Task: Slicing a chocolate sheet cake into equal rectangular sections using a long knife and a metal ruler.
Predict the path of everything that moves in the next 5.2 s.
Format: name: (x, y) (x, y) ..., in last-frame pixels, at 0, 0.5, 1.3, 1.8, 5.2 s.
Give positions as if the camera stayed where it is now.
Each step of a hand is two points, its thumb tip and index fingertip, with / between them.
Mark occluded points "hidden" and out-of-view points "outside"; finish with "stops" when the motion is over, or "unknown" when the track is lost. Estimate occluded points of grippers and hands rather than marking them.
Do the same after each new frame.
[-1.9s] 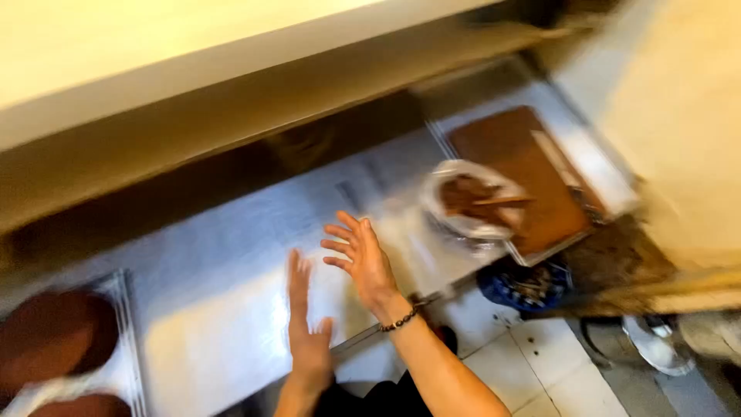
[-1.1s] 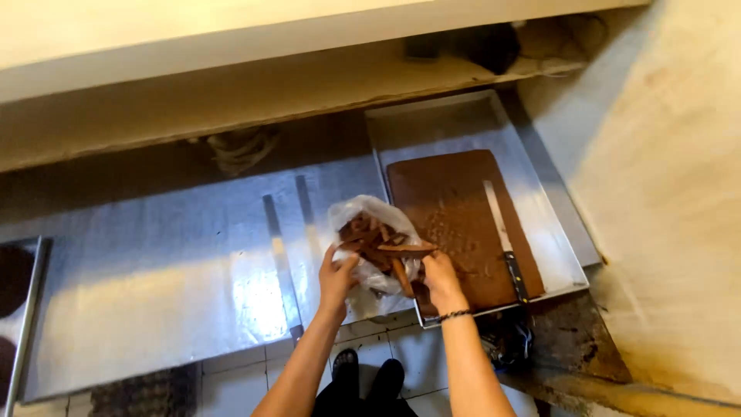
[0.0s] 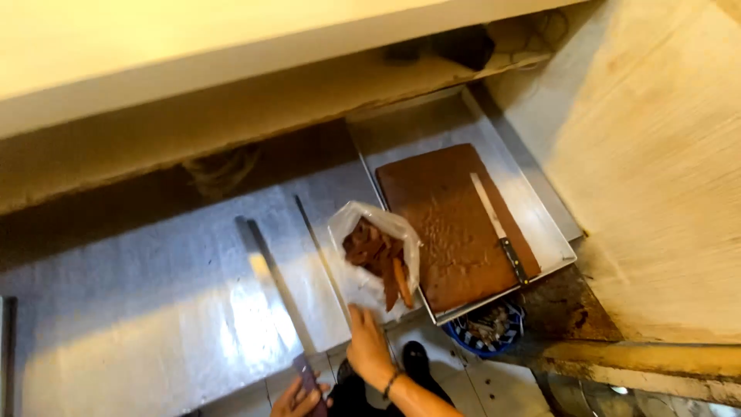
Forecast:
long cake knife with reddish-brown handle: (280, 313) (383, 230) (539, 205) (550, 230) (550, 230)
metal ruler: (325, 262) (458, 272) (548, 203) stops
gray cleaning cloth: (220, 171) (220, 171) (220, 171) (220, 171) outside
left hand: (315, 393)/(313, 375) (397, 360)/(406, 367) (593, 275)/(577, 273) (390, 322)/(394, 324) (212, 397)/(212, 377)
right hand: (358, 339)/(351, 304) (481, 351)/(462, 326) (572, 237)/(569, 235) (490, 267)/(483, 255) (477, 404)/(475, 402)

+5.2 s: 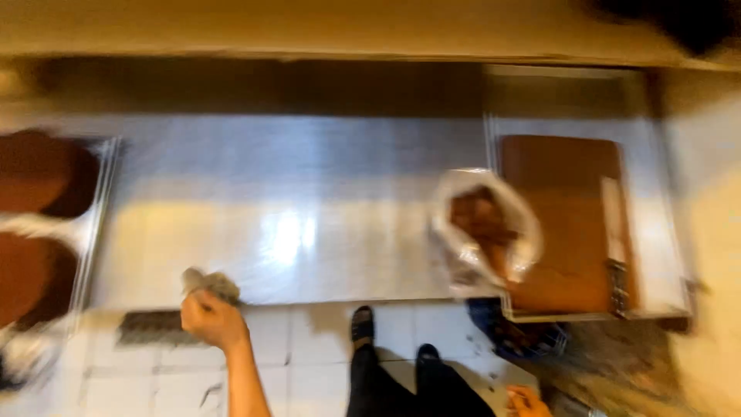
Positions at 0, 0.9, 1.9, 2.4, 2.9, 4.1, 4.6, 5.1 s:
black-handled serrated knife: (615, 246) (579, 228) (665, 225) stops
gray cleaning cloth: (213, 290) (445, 374) (456, 357) (439, 341) (425, 343) (292, 355) (442, 290) (614, 216)
rectangular metal baking tray: (579, 195) (579, 195) (579, 195) (613, 171) (585, 170) (212, 231) (253, 242) (253, 242)
chocolate sheet cake: (565, 224) (565, 224) (565, 224) (601, 198) (605, 200) (265, 243) (303, 260) (303, 260)
left hand: (287, 290)/(291, 273) (440, 341)/(435, 340) (452, 328)/(449, 319) (435, 311)/(439, 303) (416, 320)/(424, 308) (272, 312)/(295, 318) (549, 332)/(554, 306) (261, 291)/(251, 282)
right hand: (510, 396)/(508, 392) (600, 287)/(624, 283) (548, 292)/(540, 282) (602, 282)/(599, 262) (685, 277)/(671, 249) (400, 288)/(390, 268) unknown

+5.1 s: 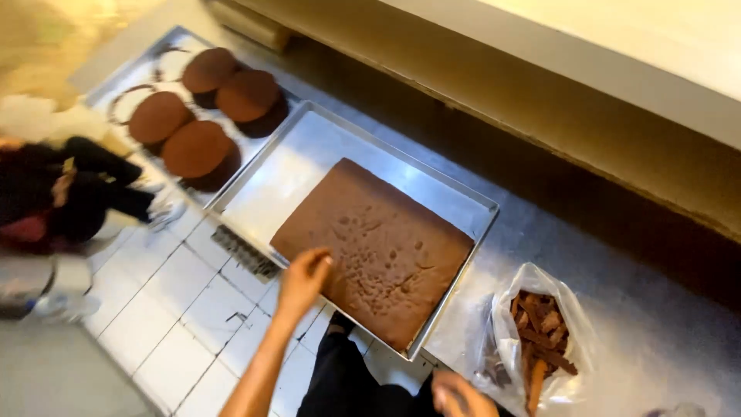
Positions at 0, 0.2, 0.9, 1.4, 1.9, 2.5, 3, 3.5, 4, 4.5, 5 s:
chocolate sheet cake: (373, 253) (373, 253) (366, 247) (367, 249) (367, 235) (390, 145) (397, 157) (403, 147) (405, 154) (371, 224) (360, 233)
left hand: (332, 261)/(330, 252) (340, 229)/(341, 217) (418, 216)/(404, 212) (395, 227)/(405, 222) (354, 196)/(376, 200) (360, 135)/(376, 116) (350, 134)/(373, 116) (356, 118)/(375, 101) (347, 124)/(372, 108) (294, 266)/(316, 227) (285, 240)/(292, 233)

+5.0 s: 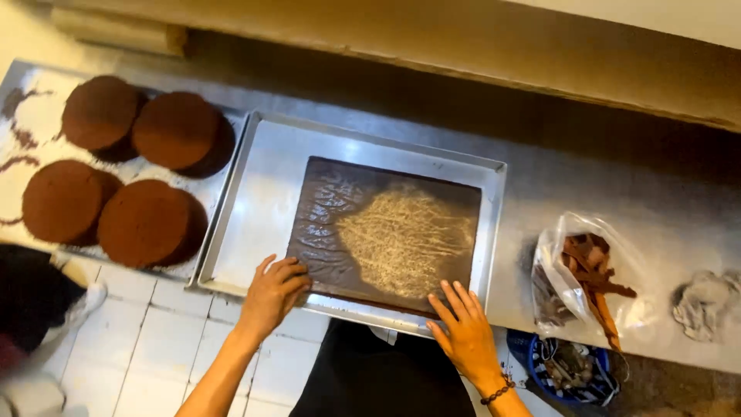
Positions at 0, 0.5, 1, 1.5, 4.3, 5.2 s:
long cake knife with reddish-brown handle: hidden hidden outside hidden hidden (479, 280)
rectangular metal baking tray: (353, 226) (353, 226) (353, 226) (353, 226) (355, 210) (348, 219)
browned baking paper sheet: (386, 232) (379, 227) (465, 192) outside hidden hidden
left hand: (304, 286)/(308, 276) (320, 289)/(331, 277) (472, 210)/(503, 209) unknown
right hand: (429, 323)/(432, 293) (430, 291)/(437, 266) (481, 246)/(523, 182) outside unknown

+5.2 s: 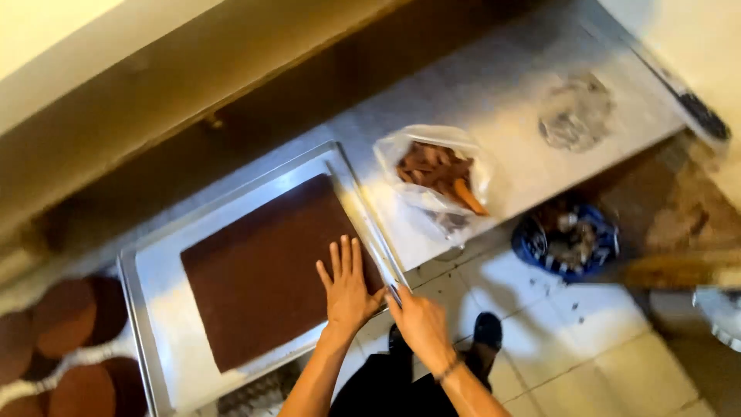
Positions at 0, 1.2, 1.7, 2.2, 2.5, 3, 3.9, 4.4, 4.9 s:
long cake knife with reddish-brown handle: (368, 247) (363, 251) (351, 238) (367, 285) (371, 289) (385, 306) (454, 277) (394, 214) (402, 177)
rectangular metal baking tray: (261, 284) (261, 284) (261, 284) (261, 284) (261, 284) (261, 284) (261, 284) (261, 284) (281, 235)
chocolate sheet cake: (276, 272) (276, 272) (276, 272) (276, 272) (276, 272) (276, 272) (276, 272) (276, 272) (290, 230)
left hand: (386, 289)/(351, 240) (375, 291)/(342, 239) (367, 292)/(336, 241) (365, 294)/(332, 242) (365, 293)/(331, 242) (363, 293)/(332, 238) (299, 275)/(263, 247) (150, 352)/(117, 351) (220, 354)/(228, 350)
right hand: (389, 298)/(401, 298) (387, 308)/(396, 306) (377, 301)/(386, 296) (391, 339)/(398, 333) (398, 349)/(405, 343) (425, 395)/(437, 392) (478, 377)/(493, 375) (409, 278)/(419, 276) (418, 247)/(428, 246)

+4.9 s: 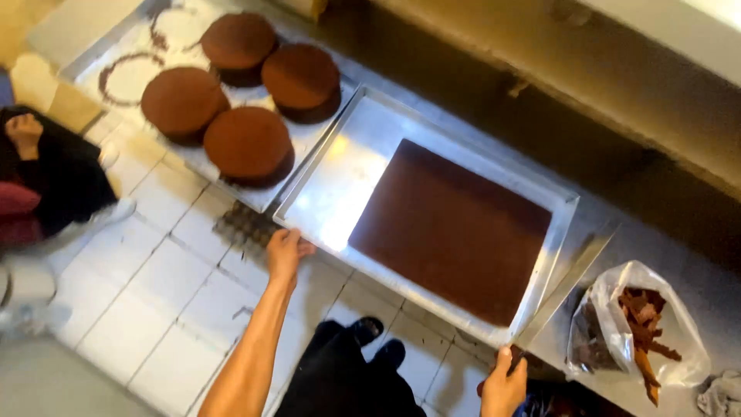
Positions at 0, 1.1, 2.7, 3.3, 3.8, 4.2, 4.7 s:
long cake knife with reddish-brown handle: (556, 301) (392, 233) (470, 385) (510, 291) (584, 305) (545, 310) (539, 302)
rectangular metal baking tray: (428, 218) (438, 214) (425, 223) (421, 240) (460, 270) (514, 320) (514, 320)
chocolate sheet cake: (452, 232) (464, 226) (455, 236) (462, 242) (490, 257) (543, 300) (543, 300)
left hand: (296, 231)/(298, 232) (324, 286)/(327, 281) (319, 224)/(315, 200) (312, 265)/(307, 255) (376, 371)/(373, 375) (431, 412)/(419, 396) (477, 377)/(506, 340)
right hand: (506, 350)/(506, 353) (365, 294)/(376, 306) outside (449, 344)/(462, 336) (533, 353)/(530, 348) (509, 362)/(504, 369) (510, 349)/(505, 354)

